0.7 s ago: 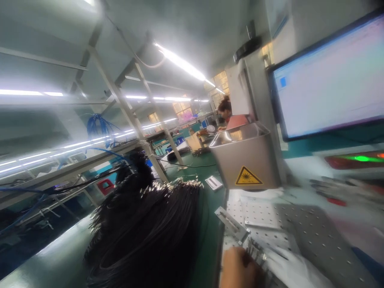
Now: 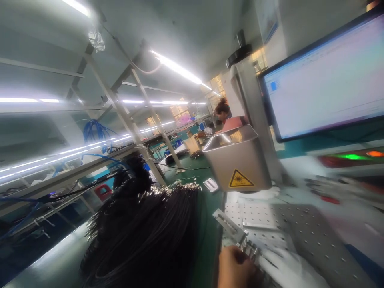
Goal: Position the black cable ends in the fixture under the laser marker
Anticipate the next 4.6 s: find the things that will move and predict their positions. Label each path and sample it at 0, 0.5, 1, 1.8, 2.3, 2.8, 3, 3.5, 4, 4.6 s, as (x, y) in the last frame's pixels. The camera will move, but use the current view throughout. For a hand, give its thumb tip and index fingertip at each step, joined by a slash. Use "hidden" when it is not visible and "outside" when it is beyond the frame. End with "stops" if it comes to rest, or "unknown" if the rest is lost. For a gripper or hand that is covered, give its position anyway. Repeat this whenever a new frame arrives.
small bunch of black cables with metal ends: (253, 270) (256, 273) (257, 277) (250, 269) (254, 272) (254, 273) (257, 277) (251, 276) (256, 274) (256, 274)
left hand: (250, 266)/(245, 262) (249, 265)/(252, 262) (250, 267)/(250, 265) (239, 259)/(234, 258) (241, 266)/(239, 263) (243, 268)/(241, 267) (243, 271)/(244, 267) (235, 270)/(235, 257) (239, 256)/(246, 252) (243, 256)/(251, 263)
right hand: (282, 265)/(264, 262) (275, 261)/(262, 261) (271, 257)/(257, 257) (270, 254)/(255, 257) (271, 256)/(257, 258) (271, 256)/(252, 254) (267, 254)/(253, 254) (264, 251)/(249, 251) (263, 250)/(253, 250) (258, 248)/(250, 247)

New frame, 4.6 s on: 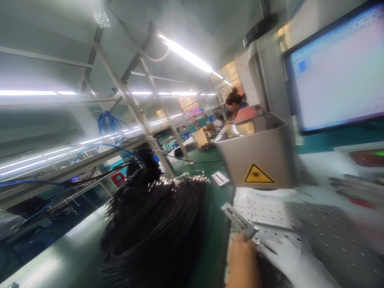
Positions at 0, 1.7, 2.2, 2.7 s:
left hand: (251, 250)/(259, 258) (237, 233)/(245, 232) (228, 211)/(224, 203) (238, 227)/(242, 227)
right hand: (267, 244)/(258, 241) (297, 248)/(268, 231) unknown

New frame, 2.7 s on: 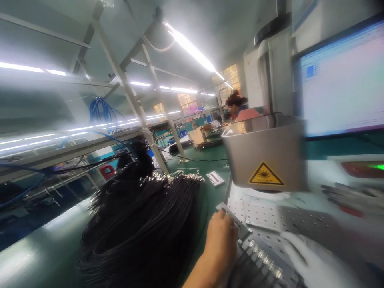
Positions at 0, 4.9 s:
left hand: (231, 228)/(235, 229) (235, 251)/(238, 256)
right hand: (292, 245)/(280, 239) (248, 231)/(258, 236)

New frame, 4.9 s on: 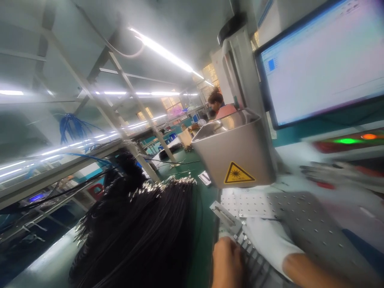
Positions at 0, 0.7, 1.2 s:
left hand: (233, 250)/(237, 254) (224, 232)/(226, 230) (222, 213)/(217, 205)
right hand: (244, 225)/(254, 229) (245, 229)/(253, 228) (278, 243)/(262, 240)

